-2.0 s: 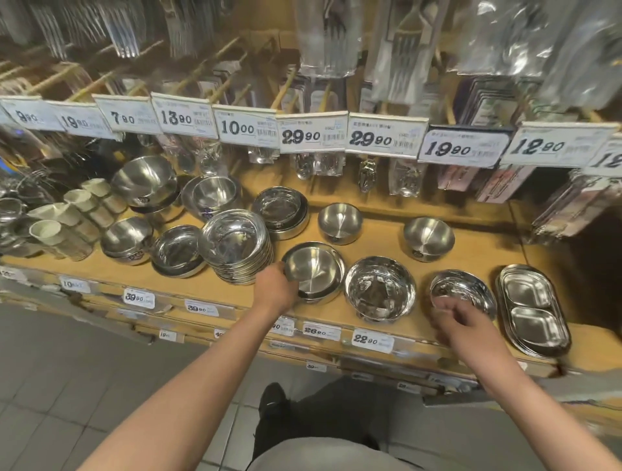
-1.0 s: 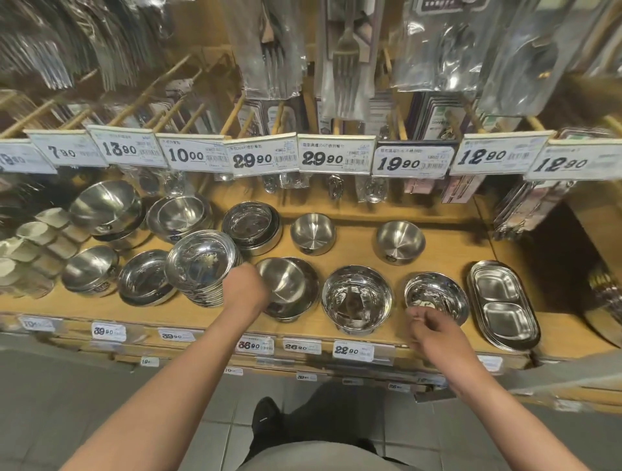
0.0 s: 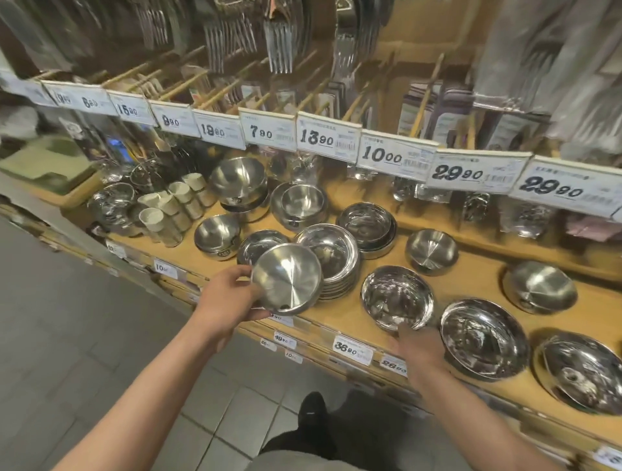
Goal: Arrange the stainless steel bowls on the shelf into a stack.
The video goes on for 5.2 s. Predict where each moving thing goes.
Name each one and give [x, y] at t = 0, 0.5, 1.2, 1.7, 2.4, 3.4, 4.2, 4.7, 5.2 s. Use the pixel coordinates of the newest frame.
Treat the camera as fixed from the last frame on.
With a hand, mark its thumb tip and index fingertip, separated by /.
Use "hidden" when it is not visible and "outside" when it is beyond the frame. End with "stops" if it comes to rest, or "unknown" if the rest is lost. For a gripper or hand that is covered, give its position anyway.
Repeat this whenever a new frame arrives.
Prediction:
small brushed steel bowl: [287, 278] [348, 254] [383, 304] [381, 299] [393, 296] stops
large polished steel bowl: [398, 299] [481, 304] [511, 334] [510, 327] [549, 326] [455, 277] [440, 300] [487, 313] [477, 315]
left hand: [263, 291]/[263, 272] [330, 269]/[331, 252] [381, 313]/[362, 302] [371, 303]/[360, 298] [472, 293]/[467, 301] [396, 275]/[402, 279] [393, 291]/[397, 293] [444, 293]/[442, 292] [440, 290]/[442, 281]
right hand: [402, 322]/[404, 337] [474, 326]/[480, 316] [518, 352]/[529, 348] [527, 353]/[525, 348] [578, 308]/[566, 313] [488, 364]/[496, 364] [500, 345]/[507, 340] [506, 331]/[513, 320] [495, 348]/[513, 336]

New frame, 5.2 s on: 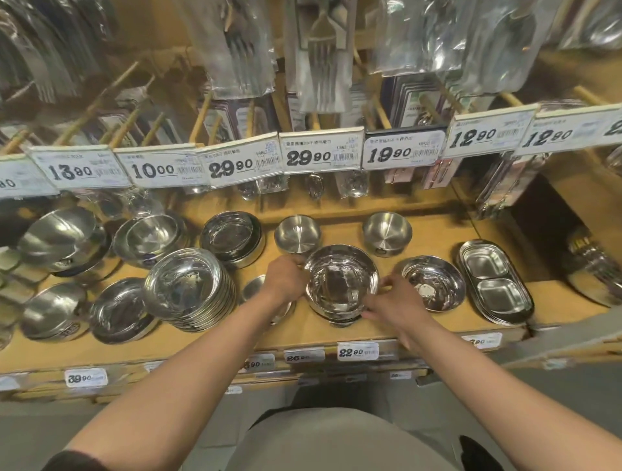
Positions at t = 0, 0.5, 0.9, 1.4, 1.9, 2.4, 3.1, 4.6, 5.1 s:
small brushed steel bowl: [297, 235] [297, 235] [297, 235] [297, 235] [297, 235] [301, 248] [273, 256] [269, 309] [270, 307]
small brushed steel bowl: [387, 233] [387, 233] [387, 233] [387, 233] [387, 231] [391, 237] [387, 237] [264, 284] [261, 282]
left hand: [308, 270]/[310, 261] [313, 273]/[309, 263] [315, 273]/[312, 269] [306, 263]/[299, 261] [277, 265]/[280, 262] [283, 240]/[283, 244] [275, 262]/[264, 267] [235, 307]/[249, 310] [239, 295]/[246, 305]
right hand: [363, 302]/[375, 284] [363, 293]/[375, 282] [369, 287]/[379, 274] [380, 265]/[384, 264] [403, 235]/[406, 235] [402, 231]/[399, 224] [406, 248]/[404, 233] [278, 283]/[284, 281] [279, 286]/[285, 284]

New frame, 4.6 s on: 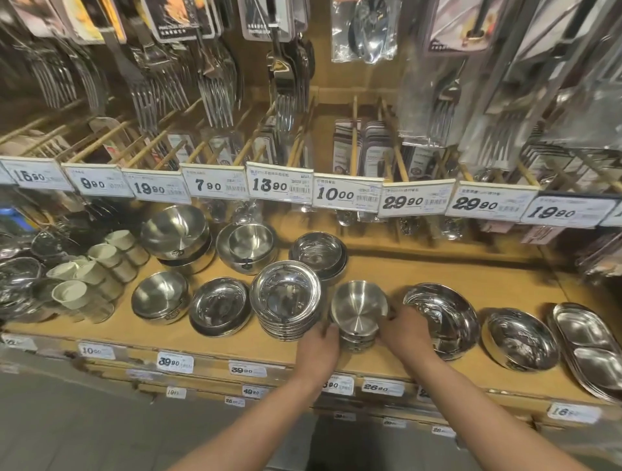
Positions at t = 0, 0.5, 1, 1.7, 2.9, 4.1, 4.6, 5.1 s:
small brushed steel bowl: [358, 341] [358, 341] [358, 341] [358, 341] [358, 341] [358, 341] [358, 341] [343, 335]
small brushed steel bowl: [358, 332] [359, 331] [354, 324] [354, 324] [354, 324] [354, 324] [354, 324] [345, 325]
stack of shallow steel dishes: [287, 300] [287, 300] [287, 300] [287, 300] [287, 300] [261, 295] stops
left hand: [332, 324]/[342, 329] [339, 314]/[343, 324] [283, 340]/[290, 348] [141, 343]/[149, 348] [129, 302]/[133, 313] [231, 299]/[247, 298] [260, 351]/[268, 349] [330, 340]/[328, 308]
right hand: [377, 309]/[378, 308] [378, 312]/[378, 311] [369, 324]/[369, 340] [239, 343]/[241, 332] [195, 308]/[217, 298] [269, 334]/[283, 302] [347, 366]/[351, 357] [347, 344]/[357, 308]

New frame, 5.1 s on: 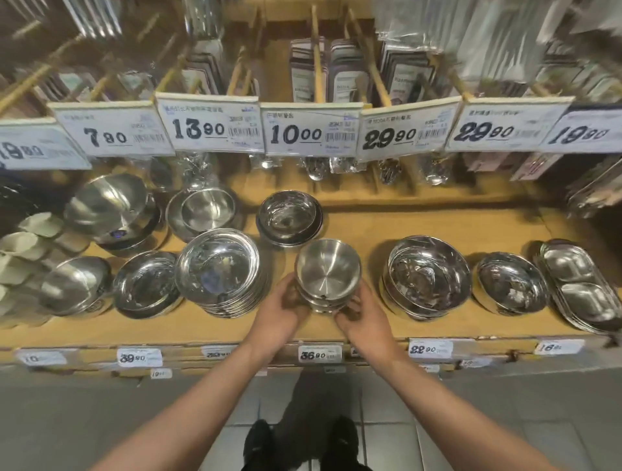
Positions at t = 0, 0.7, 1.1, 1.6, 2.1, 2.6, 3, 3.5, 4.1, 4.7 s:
left hand: [312, 312]/[306, 277] [302, 262]/[303, 272] [295, 274]/[297, 274] [297, 272]/[305, 274] [298, 265]/[308, 273] [294, 261]/[308, 271] [297, 267]/[301, 264] [299, 270]/[301, 268] [302, 290]/[305, 291] [216, 285]/[226, 289]
right hand: [332, 314]/[339, 274] [335, 271]/[330, 247] [338, 264]/[328, 253] [340, 262]/[335, 244] [341, 271]/[344, 254] [345, 268]/[347, 257] [345, 269]/[345, 255] [347, 261]/[344, 245] [450, 317]/[438, 310] [397, 299]/[385, 290]

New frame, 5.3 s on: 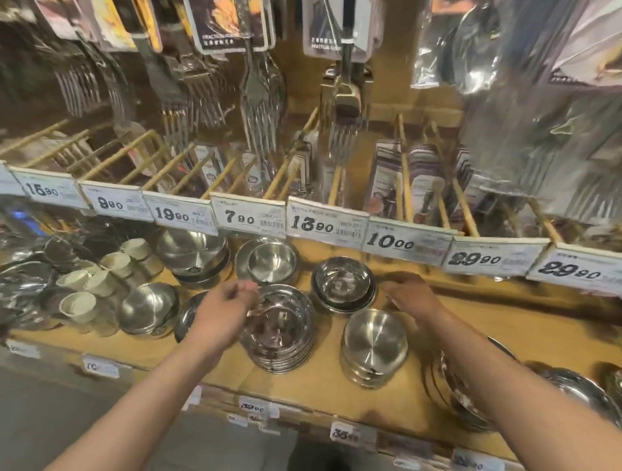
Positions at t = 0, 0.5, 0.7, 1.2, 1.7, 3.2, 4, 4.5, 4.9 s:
medium polished steel bowl: [343, 281] [343, 283] [348, 284] [391, 284] [463, 299] [446, 309] [408, 317] [415, 347] [438, 349]
shallow polished steel dish: hidden hidden hidden [342, 283] [342, 283] [340, 277] [280, 310] [274, 316] [274, 316]
left hand: [251, 286]/[260, 287] [216, 328]/[224, 327] [219, 327]/[230, 323] [265, 290]/[274, 293] [312, 268]/[316, 266] [312, 263]/[306, 264] [259, 287]/[267, 285] [257, 287]/[264, 283] [273, 275]/[266, 262]
right hand: [376, 287]/[377, 282] [362, 285]/[362, 288] [367, 281]/[365, 285] [406, 285]/[411, 286] [487, 314]/[493, 302] [469, 335]/[472, 319] [433, 346]/[426, 332] [442, 381]/[434, 368] [466, 384]/[459, 366]

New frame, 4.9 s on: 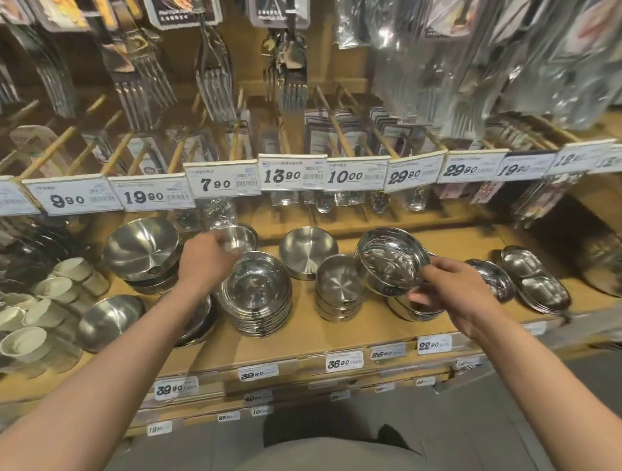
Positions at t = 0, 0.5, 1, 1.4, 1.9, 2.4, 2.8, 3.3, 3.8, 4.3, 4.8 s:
medium polished steel bowl: [393, 260] [508, 264] [462, 265] [438, 269] [504, 254] [497, 273] [500, 277] [506, 279] [504, 277] [501, 275] [504, 268]
left hand: [244, 246]/[232, 239] [405, 249]/[411, 249] [440, 262]/[436, 268] [410, 279]/[414, 277] [483, 255]/[483, 258] [482, 273]/[472, 269] [480, 282]/[470, 268] [483, 280]/[472, 259] [485, 284]/[476, 262] [483, 283]/[475, 261] [495, 273]/[475, 250]
right hand: [417, 277]/[409, 267] [537, 277]/[531, 269] [482, 266]/[478, 255] [454, 263]/[463, 255] [526, 259]/[516, 246] [517, 278]/[518, 275] [519, 284]/[520, 275] [526, 288]/[530, 281] [523, 284]/[527, 276] [521, 282]/[526, 273] [525, 269]/[527, 261]

